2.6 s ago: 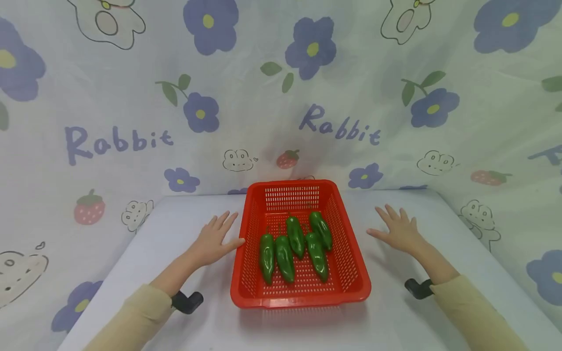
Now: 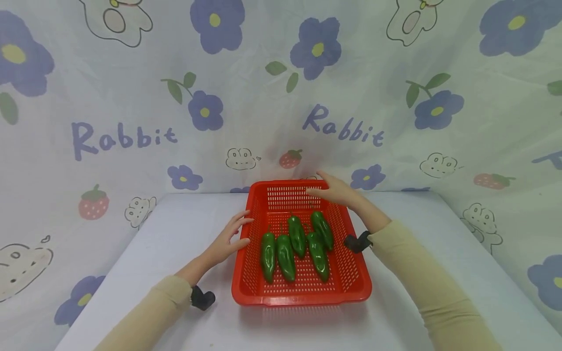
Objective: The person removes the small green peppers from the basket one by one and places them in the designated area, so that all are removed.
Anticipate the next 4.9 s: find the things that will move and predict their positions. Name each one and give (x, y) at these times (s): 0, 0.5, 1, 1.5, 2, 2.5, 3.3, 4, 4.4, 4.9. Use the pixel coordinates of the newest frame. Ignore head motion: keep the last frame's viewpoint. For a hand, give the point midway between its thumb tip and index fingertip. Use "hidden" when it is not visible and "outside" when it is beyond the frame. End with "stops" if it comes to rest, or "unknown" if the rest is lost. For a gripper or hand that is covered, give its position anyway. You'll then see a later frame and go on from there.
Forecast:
small green pepper: (322, 229) (322, 229) (322, 229) (322, 229) (322, 229) (320, 231) (321, 235) (318, 229) (316, 225) (316, 217)
right hand: (303, 181) (299, 182) (300, 189) (304, 196) (302, 205) (301, 219) (300, 228) (298, 223) (297, 217) (301, 203)

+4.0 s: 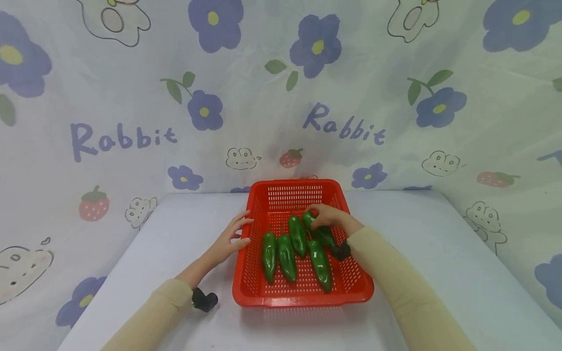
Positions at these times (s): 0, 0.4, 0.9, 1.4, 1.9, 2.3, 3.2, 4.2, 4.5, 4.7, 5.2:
small green pepper: (320, 229) (317, 225) (317, 216) (334, 204) (356, 199) (366, 210) (364, 226) (369, 235) stops
right hand: (299, 223) (298, 217) (302, 203) (319, 190) (345, 184) (356, 193) (355, 212) (360, 223) (362, 223) stops

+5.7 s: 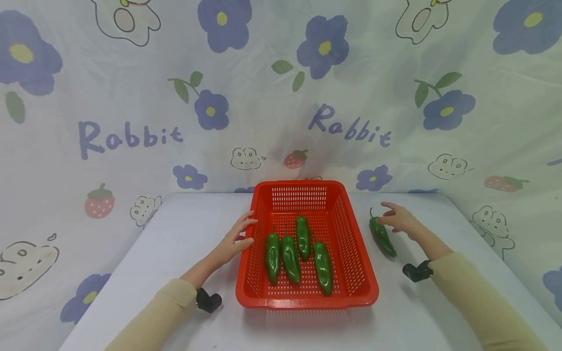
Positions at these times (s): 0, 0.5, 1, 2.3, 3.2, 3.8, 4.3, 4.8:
right hand: (372, 213) (363, 206) (341, 207) (298, 225) (297, 243) (297, 251) (296, 262) (294, 255)

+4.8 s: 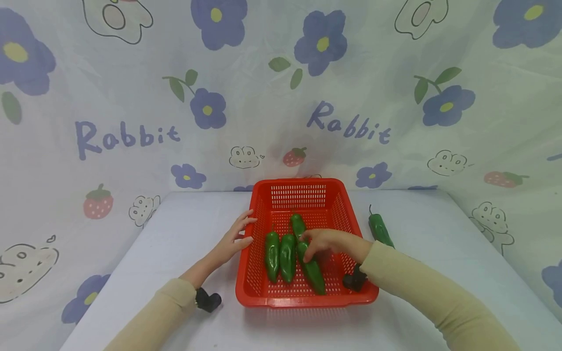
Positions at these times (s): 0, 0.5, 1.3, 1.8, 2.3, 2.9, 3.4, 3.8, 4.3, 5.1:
small green pepper: (312, 268) (311, 255) (323, 230) (339, 213) (355, 204) (373, 198) (384, 203) (391, 207) (398, 215) (398, 228)
right hand: (293, 254) (291, 241) (305, 213) (323, 194) (342, 184) (364, 179) (376, 184) (383, 189) (388, 198) (389, 211)

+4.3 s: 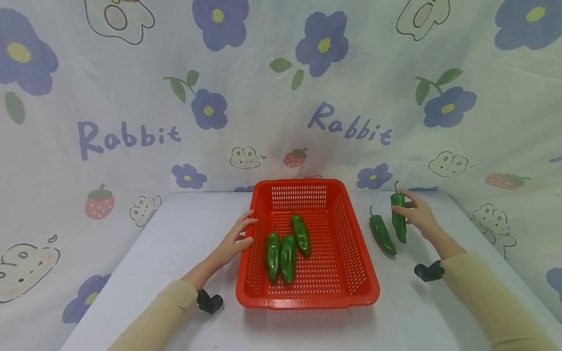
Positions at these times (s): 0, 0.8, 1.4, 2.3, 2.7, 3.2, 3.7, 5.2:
small green pepper: (399, 216) (400, 230) (399, 235) (398, 234) stops
right hand: (389, 199) (390, 212) (386, 217) (387, 220) (391, 215) (393, 207) (391, 197) (325, 183)

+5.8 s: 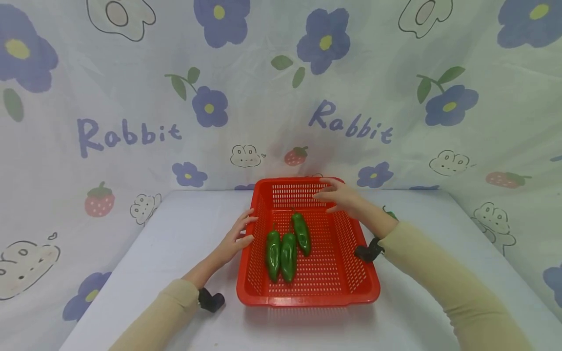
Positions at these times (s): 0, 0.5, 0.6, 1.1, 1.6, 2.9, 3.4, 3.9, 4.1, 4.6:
small green pepper: (301, 233) (301, 233) (301, 233) (301, 233) (302, 234) (302, 232) (298, 227) (295, 222) (295, 219) (299, 211)
right hand: (308, 189) (294, 197) (292, 199) (288, 206) (287, 218) (286, 224) (281, 218) (279, 213) (279, 210) (285, 200)

